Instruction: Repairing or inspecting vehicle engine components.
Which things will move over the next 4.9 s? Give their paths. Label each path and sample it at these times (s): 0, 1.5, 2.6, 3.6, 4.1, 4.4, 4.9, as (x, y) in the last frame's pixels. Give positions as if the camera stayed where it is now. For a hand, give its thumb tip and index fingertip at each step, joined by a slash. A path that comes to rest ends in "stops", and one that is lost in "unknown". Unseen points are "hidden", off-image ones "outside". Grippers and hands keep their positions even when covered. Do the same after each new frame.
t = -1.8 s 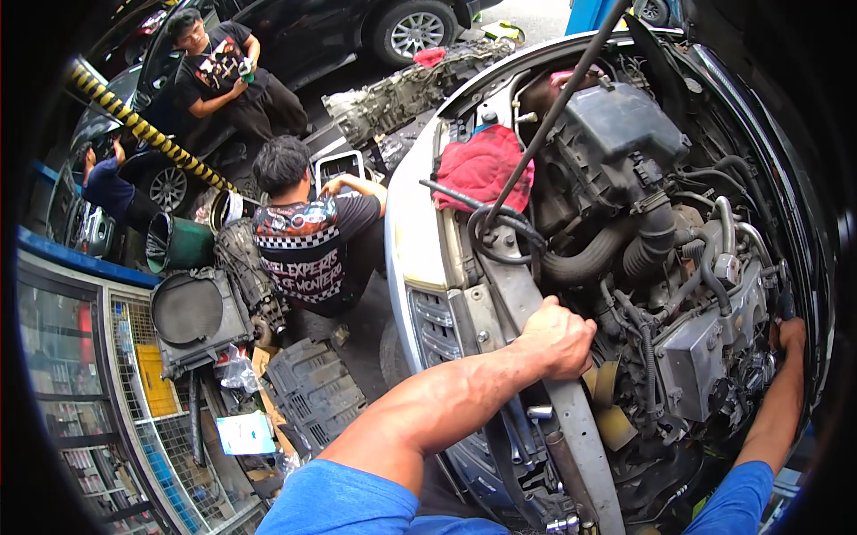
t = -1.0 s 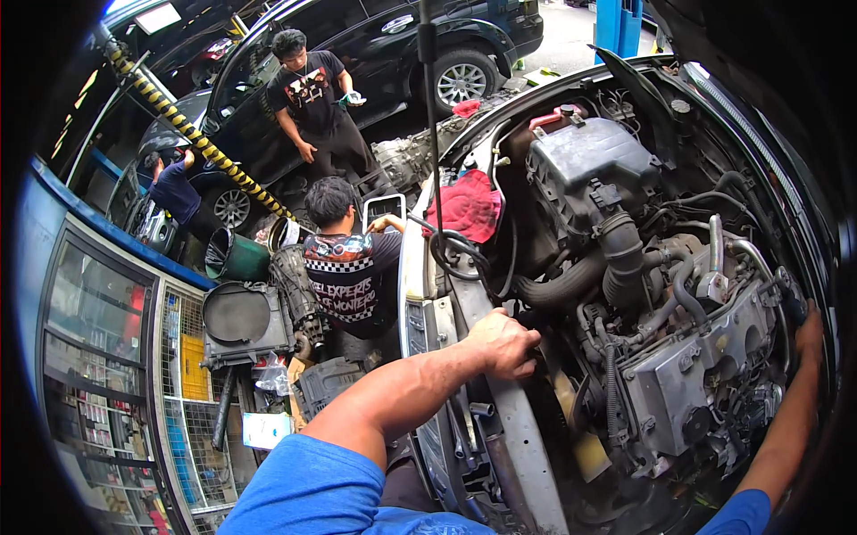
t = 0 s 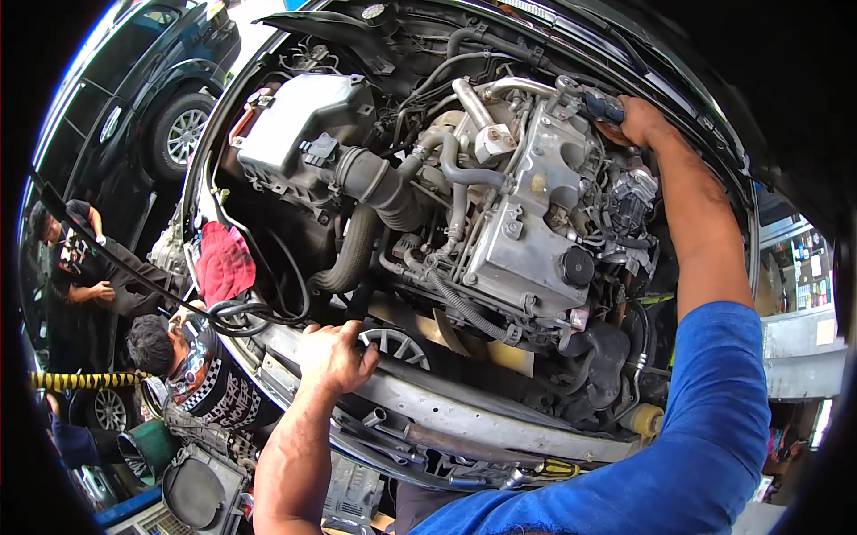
chrome ratchet wrench: (589, 98) (600, 96) (599, 102) (617, 107) (610, 108) (604, 108) (601, 114)
dirty blue and orange rag: (605, 111) (616, 110) (614, 110) (628, 114) (621, 114) (616, 115) (612, 121)
right hand: (617, 120)/(616, 105) (619, 122)/(630, 112) (636, 124)/(630, 99) (642, 122)/(648, 115) unknown

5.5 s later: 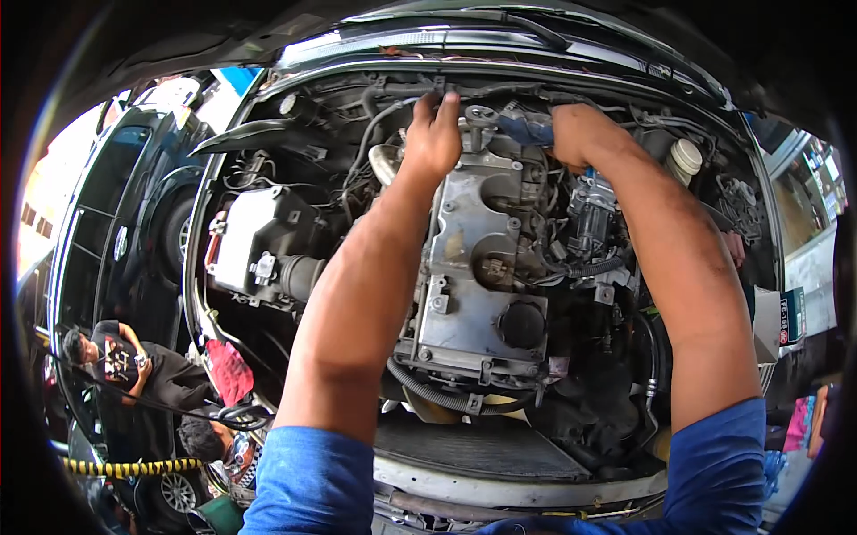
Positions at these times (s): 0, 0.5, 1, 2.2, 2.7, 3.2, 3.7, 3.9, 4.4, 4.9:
chrome ratchet wrench: (506, 122) (511, 101) (527, 113) (519, 108) (511, 101) (509, 101) (513, 102) (511, 101) (494, 97) (505, 108)
dirty blue and orange rag: (530, 130) (527, 103) (538, 116) (525, 111) (515, 102) (516, 104) (519, 103) (517, 102) (497, 98) (513, 112)
left hand: (451, 95)/(441, 97) (474, 101)/(485, 97) (515, 135)/(494, 105) (501, 120)/(491, 107) (500, 120)/(484, 106) (485, 115)/(481, 105) (490, 119)/(485, 106) (494, 122)/(483, 105) (481, 115)/(465, 102) (489, 128)/(474, 113)
right hand: (578, 158)/(570, 148) (553, 107)/(548, 84) (563, 136)/(560, 111) (560, 121)/(559, 111) (548, 105)/(542, 89) (547, 108)/(548, 98) (552, 113)/(551, 100) (545, 108)/(546, 95) (529, 97)/(530, 89) (542, 129)/(545, 116)

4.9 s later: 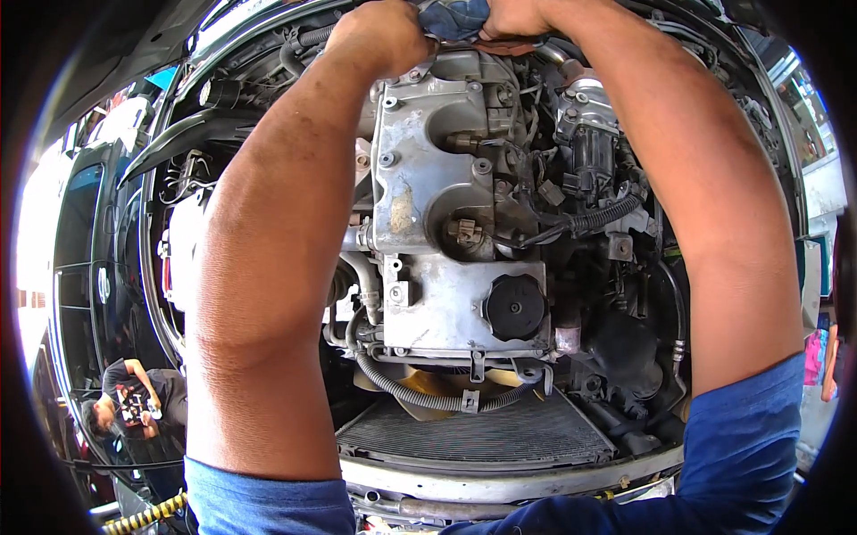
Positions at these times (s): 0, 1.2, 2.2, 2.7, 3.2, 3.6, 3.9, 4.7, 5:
chrome ratchet wrench: (446, 19) (442, 22) (433, 16) (431, 11) (459, 14) outside (641, 42) (661, 504) (609, 519)
dirty blue and orange rag: (457, 21) (452, 24) (442, 16) (439, 9) (470, 12) outside (708, 107) (663, 519) (610, 534)
dark metal socket: hidden hidden hidden hidden hidden (473, 24) (494, 111) (636, 507) (586, 527)
left hand: (429, 48)/(408, 35) (414, 46)/(412, 30) (411, 43)/(402, 30) (412, 34)/(397, 29) (445, 28)/(429, 14) (492, 7)/(476, 4) (503, 38)/(521, 34) (639, 520)/(635, 508) (593, 534)/(583, 524)
right hand: (502, 35)/(503, 20) (522, 36)/(516, 27) (499, 10)/(493, 2) (485, 0)/outside (519, 6)/outside (611, 20)/(628, 10) (765, 216)/(704, 87) (660, 519)/(676, 489) (617, 531)/(616, 509)

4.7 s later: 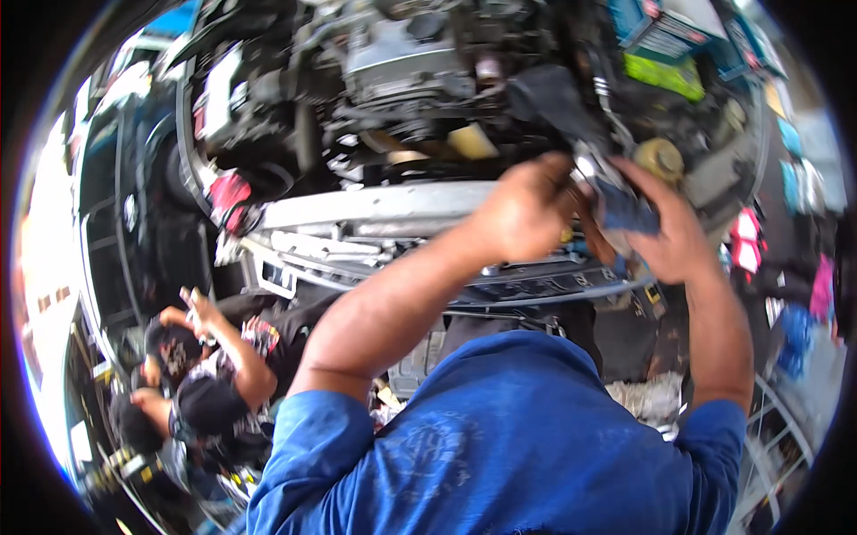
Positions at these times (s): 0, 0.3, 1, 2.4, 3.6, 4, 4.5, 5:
chrome ratchet wrench: (603, 185) (570, 257) (590, 254) (631, 219) (422, 116) (414, 136) (417, 138) (442, 160)
dirty blue and orange rag: (619, 217) (577, 285) (580, 275) (628, 241) (454, 138) (448, 163) (452, 164) (469, 192)
dark metal socket: (568, 177) (539, 258) (286, 224) hidden hidden hidden hidden hidden
left hand: (575, 190)/(574, 191) (549, 265)/(540, 261) (287, 225)/(279, 215) (328, 253)/(293, 257) (411, 438)/(403, 445) (408, 437)/(401, 444) (404, 436)/(399, 440) (408, 391)/(399, 389)
right hand: (617, 223)/(608, 155) (586, 286)/(571, 235) (580, 280)/(598, 239) (635, 246)/(645, 195) (456, 139)/(432, 106) (449, 164)/(426, 129) (451, 167)/(426, 131) (472, 195)/(448, 150)

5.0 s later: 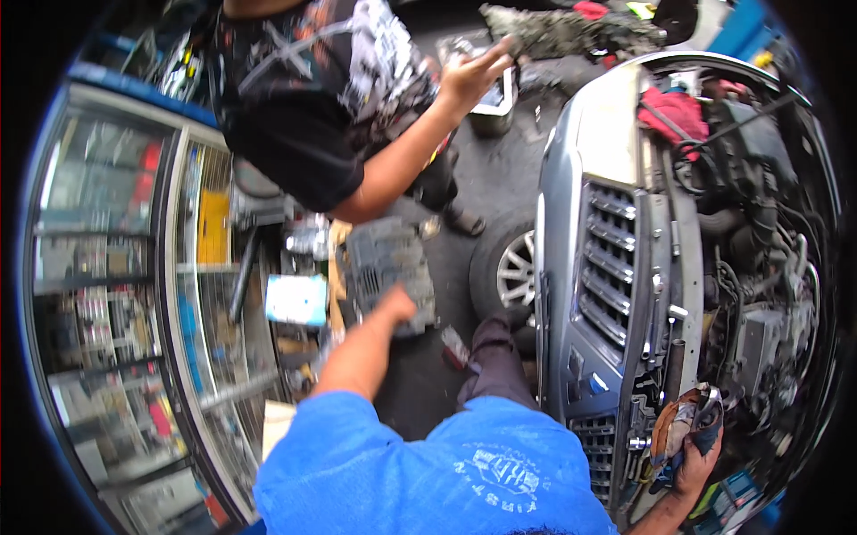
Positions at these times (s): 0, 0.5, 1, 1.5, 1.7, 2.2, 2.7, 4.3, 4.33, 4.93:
chrome ratchet wrench: (707, 412) (671, 518) outside outside outside (621, 488) (640, 481) (693, 475) (694, 470) (711, 445)
dirty blue and orange rag: (684, 429) (655, 516) outside outside outside (605, 493) (625, 489) (737, 417) (740, 421) (681, 457)
dark metal socket: hidden (547, 272) (650, 424) (651, 423) (651, 423) (651, 423) hidden hidden hidden hidden
shiny chrome deep socket: (639, 442) (639, 442) (639, 442) (639, 442) (639, 442) (639, 448) (643, 452) hidden hidden (698, 463)
left hand: (407, 309)/(398, 289) (551, 294)/(559, 273) (620, 451)/(625, 451) (591, 427)/(598, 425) (606, 415)/(617, 414) (631, 448)/(644, 451) (644, 460)/(649, 457) (758, 408)/(768, 391) (756, 418)/(767, 401) (697, 454)/(703, 450)
right hand: (687, 439)/(710, 412) (649, 523)/(677, 516) outside outside outside (600, 500)/(630, 491) (617, 493)/(652, 482) (679, 459)/(695, 445) (678, 452)/(692, 439) (661, 447)/(667, 440)

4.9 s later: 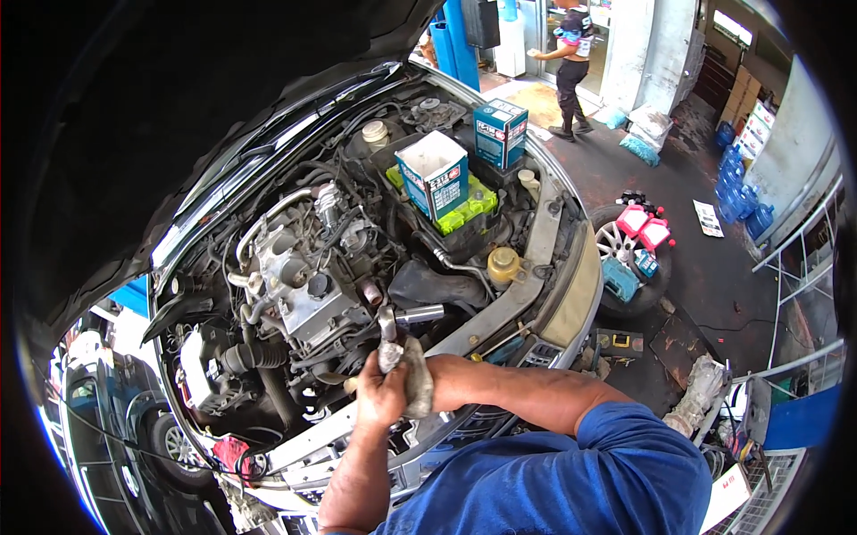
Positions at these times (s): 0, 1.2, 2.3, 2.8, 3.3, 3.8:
chrome ratchet wrench: (388, 341) (268, 228) (272, 227) (270, 231) (271, 224) (274, 224)
left hand: (400, 363)/(398, 348) (286, 243)/(271, 239) (277, 242)/(265, 233) (281, 235)/(262, 238) stops
right hand: (420, 408)/(417, 394) (547, 236)/(564, 218) (546, 238)/(563, 220) (529, 251)/(531, 247) stops

